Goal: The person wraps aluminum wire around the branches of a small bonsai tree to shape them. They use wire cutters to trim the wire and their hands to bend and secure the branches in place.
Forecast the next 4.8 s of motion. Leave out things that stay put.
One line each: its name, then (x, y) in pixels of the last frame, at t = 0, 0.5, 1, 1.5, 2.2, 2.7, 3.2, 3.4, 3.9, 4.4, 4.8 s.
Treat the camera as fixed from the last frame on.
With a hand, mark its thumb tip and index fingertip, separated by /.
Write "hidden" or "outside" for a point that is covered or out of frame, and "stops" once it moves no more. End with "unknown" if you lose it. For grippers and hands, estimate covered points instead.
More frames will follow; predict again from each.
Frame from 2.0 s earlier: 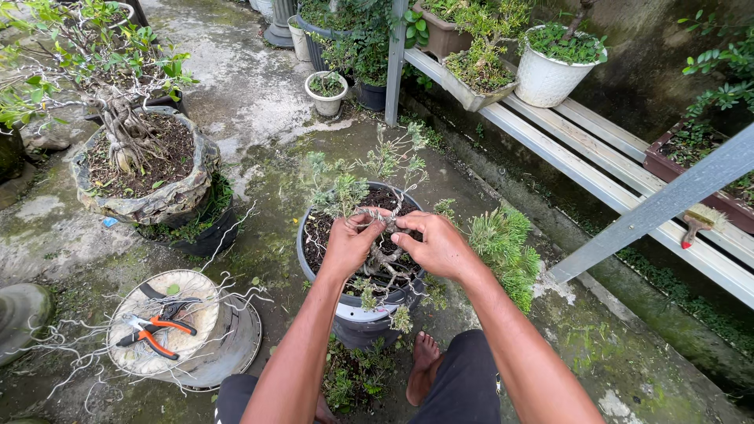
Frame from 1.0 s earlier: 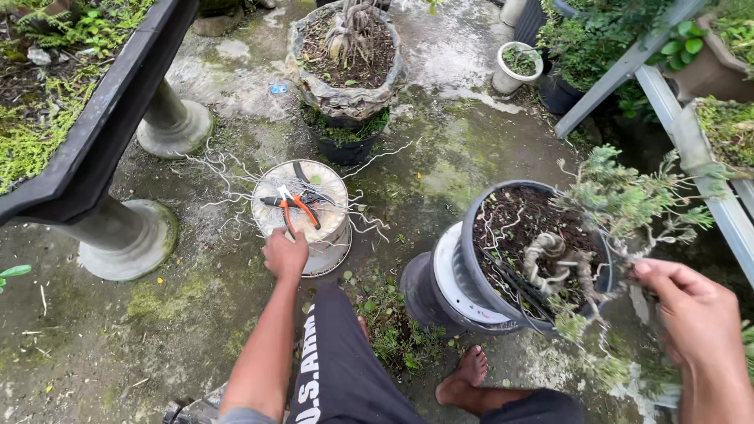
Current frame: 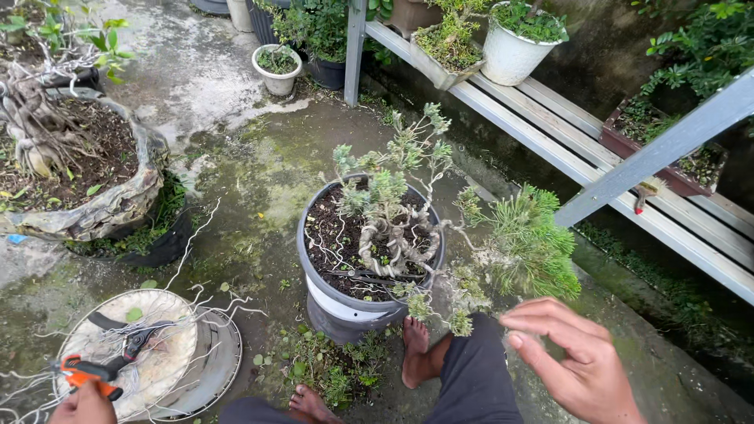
orange-handled pliers: (85, 373) (414, 335) (579, 332) (546, 243) (487, 222) (483, 216) (486, 217) (474, 212) (482, 204) (477, 215) (483, 213)
left hand: (93, 376)/(105, 394) (398, 357)/(394, 356) (572, 353)/(530, 349) (431, 254)/(409, 243) (411, 218)/(411, 219) (413, 219)/(415, 228) (429, 225)/(418, 204) (428, 225)/(419, 206) (426, 227)/(419, 209) (431, 226)/(424, 214) (414, 232)/(410, 224)
right hand: (511, 338)/(501, 322) (476, 409)/(455, 326) (532, 397)/(532, 293) (538, 276)/(550, 227) (497, 237)/(516, 241) (510, 219)/(515, 232) (501, 213)/(491, 204) (499, 227)/(484, 196) (492, 213)/(502, 194) (487, 212)/(486, 195) (462, 218)/(444, 217)

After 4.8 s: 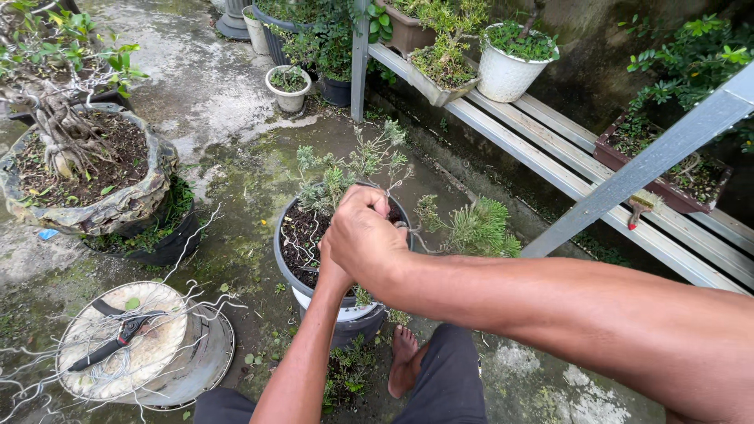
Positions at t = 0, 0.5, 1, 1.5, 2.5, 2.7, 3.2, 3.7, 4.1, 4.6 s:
orange-handled pliers: (401, 214) (404, 209) (440, 211) (424, 241) (403, 253) (401, 252) (405, 247) (407, 250) (407, 247) (440, 361)
left hand: (374, 236)/(371, 229) (377, 230)/(374, 226) (376, 229)/(370, 226) (378, 230)/(371, 225) (374, 230)/(368, 224) (375, 230)/(368, 226) (373, 231)/(366, 229) (376, 230)/(371, 228) (375, 230)/(369, 233) (374, 228)/(373, 214)
right hand: (398, 221)/(381, 219) (419, 221)/(425, 218) (448, 232)/(465, 224) (438, 253)/(444, 277) (422, 254)/(419, 282) (420, 251)/(419, 278) (412, 255)/(413, 280) (412, 271)/(411, 269) (417, 269)/(412, 271) (464, 373)/(450, 377)

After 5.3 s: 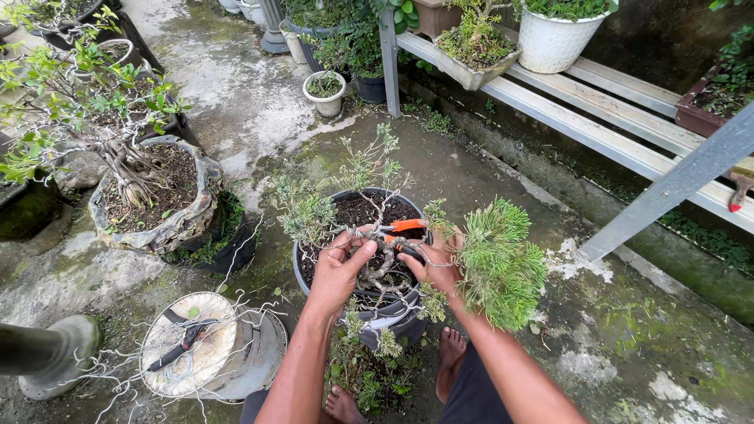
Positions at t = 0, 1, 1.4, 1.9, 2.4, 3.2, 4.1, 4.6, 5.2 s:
piece of aluminum bonsai wire: (376, 231) (376, 233) (383, 229) (384, 220) (378, 220) (371, 218) (367, 215) (370, 208) (372, 218)
left hand: (378, 246)/(374, 231) (374, 241)/(371, 239) (377, 242)/(375, 240) (380, 238)/(378, 231) (379, 239)/(379, 227) (380, 239)/(379, 242) (358, 233)/(362, 233) (367, 205)/(363, 205) (363, 220)/(364, 218)
right hand: (401, 256)/(404, 244) (381, 240)/(375, 243) (386, 234)/(385, 234) (394, 222)/(391, 217) (390, 220)/(383, 217) (370, 206)/(368, 210) (360, 191)/(346, 159) (376, 210)/(375, 203) (377, 207)/(374, 208)

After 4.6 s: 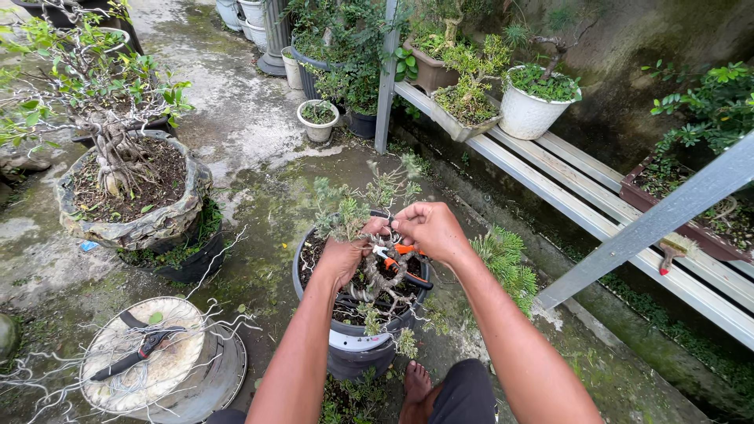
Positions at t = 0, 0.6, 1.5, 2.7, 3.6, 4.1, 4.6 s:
left hand: (387, 223)/(381, 223) (374, 238)/(373, 237) (392, 219)/(398, 228) (400, 223)/(401, 227) (399, 245)/(400, 234) (400, 232)/(399, 227) (394, 237)/(392, 230)
right hand: (399, 228)/(396, 222) (401, 226)/(397, 226) (417, 240)/(415, 226) (415, 210)/(413, 210) (389, 196)/(393, 162) (404, 232)/(401, 217) (405, 234)/(400, 222)

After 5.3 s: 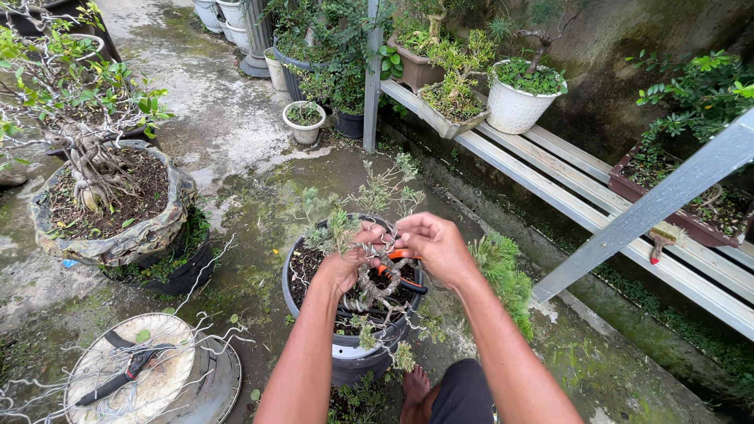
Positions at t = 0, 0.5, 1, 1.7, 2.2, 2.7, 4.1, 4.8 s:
piece of aluminum bonsai wire: (392, 237) (399, 227) (397, 227) (399, 224) stops
right hand: (405, 238)/(398, 224) (411, 214)/(408, 214) (406, 210)/(405, 215) (413, 214)/(409, 212) (418, 224)/(418, 225) (413, 216)/(411, 219) (412, 223)/(411, 215) (412, 212)/(411, 218)

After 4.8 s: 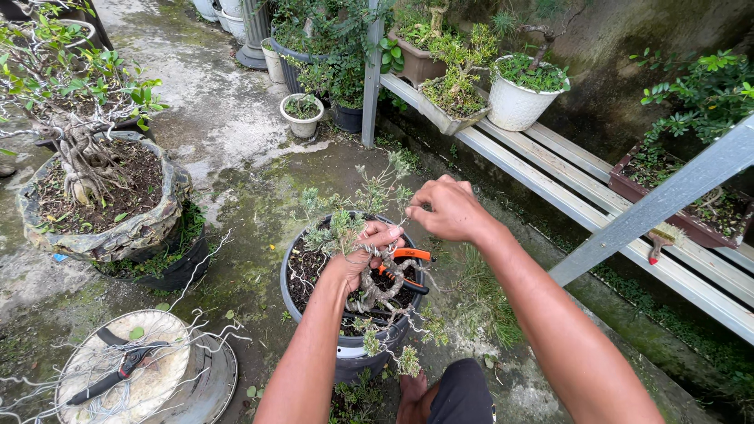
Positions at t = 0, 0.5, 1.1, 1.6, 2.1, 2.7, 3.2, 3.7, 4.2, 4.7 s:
right hand: (415, 212)/(414, 218) (405, 211)/(409, 217) (414, 223)/(411, 212) (422, 223)/(419, 209) (412, 211)/(410, 224) (420, 211)/(414, 215) (415, 213)/(414, 220) (417, 221)/(423, 220) (420, 234)/(427, 231) (411, 229)/(411, 225)

